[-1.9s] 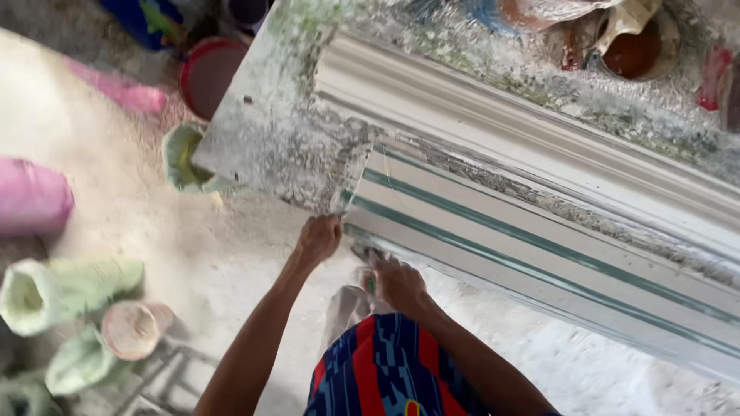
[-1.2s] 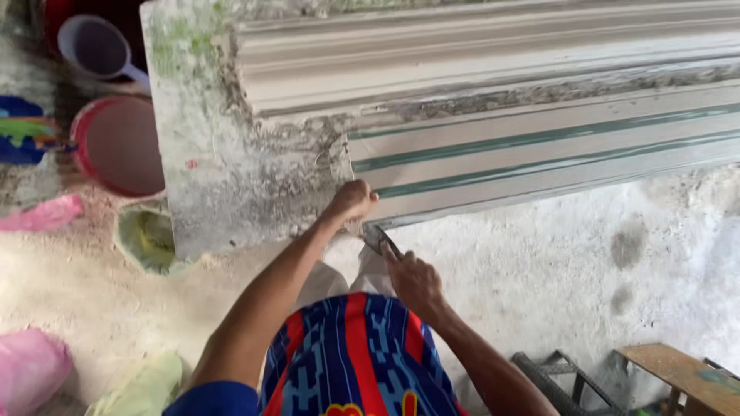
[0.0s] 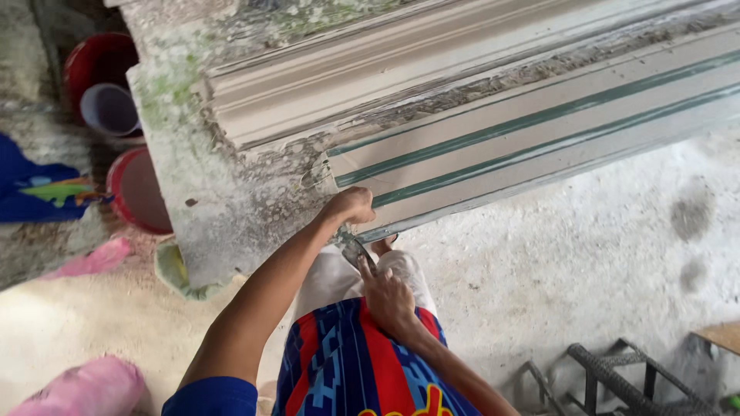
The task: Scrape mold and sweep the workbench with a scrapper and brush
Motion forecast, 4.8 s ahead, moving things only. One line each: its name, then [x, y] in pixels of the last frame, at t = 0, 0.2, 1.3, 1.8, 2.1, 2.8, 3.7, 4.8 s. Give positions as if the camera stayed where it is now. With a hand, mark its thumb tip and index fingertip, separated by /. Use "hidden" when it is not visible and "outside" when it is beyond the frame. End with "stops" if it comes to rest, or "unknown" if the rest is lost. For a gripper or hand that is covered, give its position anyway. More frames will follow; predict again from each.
metal hand scraper: [356, 252] [355, 250] [349, 239] [350, 245] [353, 238] [348, 216] [344, 228] [344, 211]
left hand: [375, 223]/[364, 226] [384, 227]/[378, 226] [390, 230]/[376, 229] [331, 207]/[316, 196] [345, 207]/[332, 219] [377, 201]/[366, 205] [380, 204]/[366, 213] [332, 189]/[318, 189]
right hand: [371, 289]/[361, 261] [350, 293]/[356, 257] [342, 274]/[339, 243] [348, 273]/[348, 243] [350, 269]/[351, 243] [339, 252]/[342, 226] [344, 263]/[343, 229] [343, 247]/[344, 214]

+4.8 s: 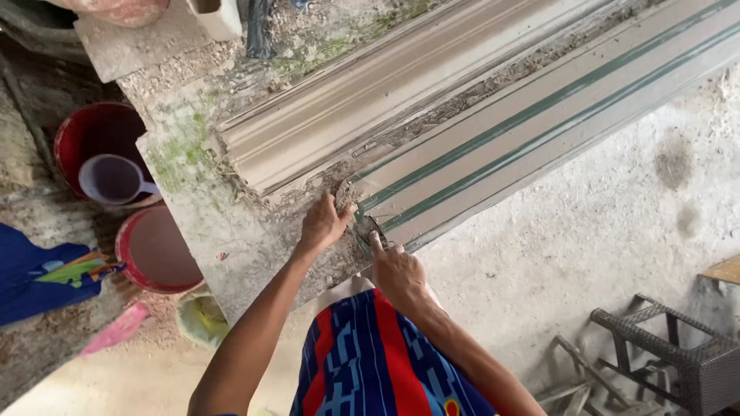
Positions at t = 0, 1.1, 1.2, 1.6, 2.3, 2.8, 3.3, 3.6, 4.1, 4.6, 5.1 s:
metal hand scraper: [372, 231] [358, 200] [361, 215] [365, 234] [368, 242] [359, 204] [356, 213] [388, 271] [375, 251] [384, 256] [382, 260]
left hand: [352, 212]/[336, 214] [396, 187]/[379, 187] [397, 186]/[380, 189] [393, 199]/[376, 202] [395, 182]/[390, 184] [405, 185]/[388, 185] [399, 201]/[374, 191] [370, 188]/[363, 194] [367, 192]/[364, 197] [345, 230]/[342, 245] [354, 234]/[350, 234]
right hand: [381, 266]/[373, 234] [368, 235]/[353, 214] [369, 247]/[357, 225] [376, 261]/[364, 239] [377, 270]/[368, 244] [364, 226]/[356, 208] [362, 242]/[352, 223] [398, 297]/[390, 271] [391, 288]/[377, 262] [389, 292]/[385, 270] [385, 293]/[382, 270]

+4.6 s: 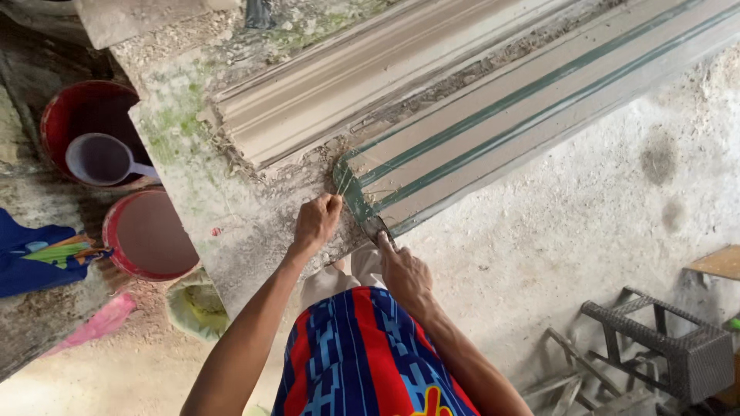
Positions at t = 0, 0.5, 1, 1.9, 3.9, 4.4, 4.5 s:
metal hand scraper: [379, 232] [377, 237] [379, 235] [491, 196] outside outside outside
left hand: [340, 206]/[337, 222] [349, 208]/[345, 209] [369, 200]/[384, 180] [384, 192]/[388, 177] outside outside outside
right hand: [384, 268]/[380, 247] [380, 269]/[377, 247] [377, 266]/[377, 236] [494, 199]/[485, 200] outside outside outside

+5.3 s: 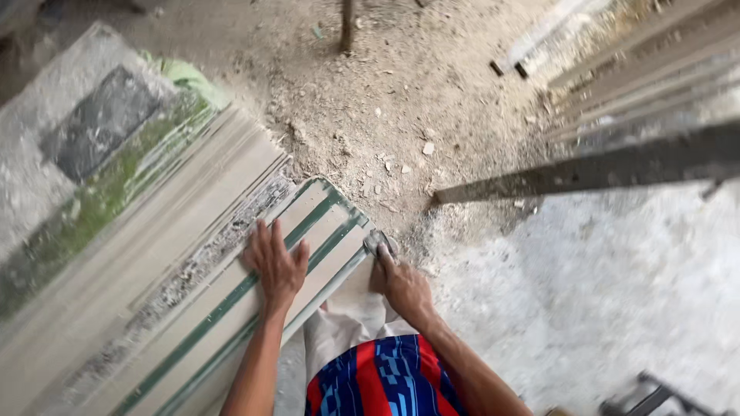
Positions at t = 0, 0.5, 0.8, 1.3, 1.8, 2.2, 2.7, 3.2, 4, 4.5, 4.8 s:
metal hand scraper: [379, 247] [375, 225] [371, 230] [321, 181] [371, 218] [351, 186] [398, 248] [383, 257] [378, 226] [341, 184] [321, 171]
left hand: [305, 246]/[274, 226] [316, 233]/[283, 215] [315, 230]/[284, 214] [318, 230]/[287, 212] [319, 229]/[288, 212] [319, 229]/[288, 212] [319, 233]/[287, 216] [316, 231]/[284, 215] [321, 232]/[289, 217] [322, 228]/[290, 209] [323, 226]/[290, 207]
right hand: [384, 271]/[378, 252] [376, 252]/[372, 237] [372, 245]/[365, 229] [334, 207]/[337, 197] [379, 232]/[371, 220] [363, 197]/[362, 200] [391, 263]/[395, 249] [379, 274]/[379, 254] [383, 239]/[385, 231] [352, 194]/[347, 190] [336, 173]/[334, 169]

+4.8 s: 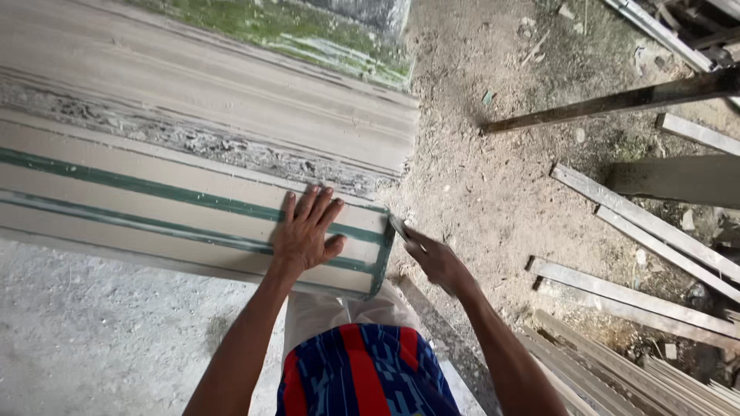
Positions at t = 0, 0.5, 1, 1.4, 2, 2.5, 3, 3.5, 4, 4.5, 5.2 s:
metal hand scraper: [400, 229] [405, 221] [317, 189] [280, 174] [304, 196] [271, 184] [206, 169] [114, 147] [92, 147] outside outside
left hand: [344, 248]/[342, 208] [324, 227]/[315, 195] [218, 199]/[162, 192] [216, 200]/[160, 193] [220, 198]/[163, 192] [226, 198]/[171, 190] [166, 197]/[110, 188] [18, 154]/outside [35, 158]/outside [23, 161]/outside outside
right hand: [410, 249]/[406, 236] [408, 241]/[407, 226] [330, 215]/[329, 201] [304, 198]/[298, 183] [305, 211]/[304, 195] [277, 204]/[278, 186] [221, 177]/[207, 164] [131, 148]/[103, 142] [93, 166]/[104, 147] outside outside

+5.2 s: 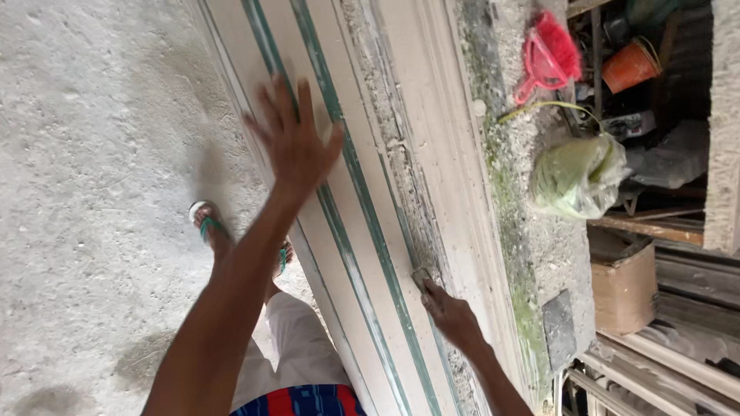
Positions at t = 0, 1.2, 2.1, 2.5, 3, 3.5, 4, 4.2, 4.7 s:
metal hand scraper: [424, 282] [378, 131] outside outside outside outside outside outside outside
left hand: [346, 134]/[307, 94] [303, 6]/outside [308, 19]/outside [303, 9]/outside outside outside outside outside outside
right hand: [426, 291]/[423, 266] [377, 143]/[380, 131] [336, 18]/[335, 7] outside outside outside outside outside outside

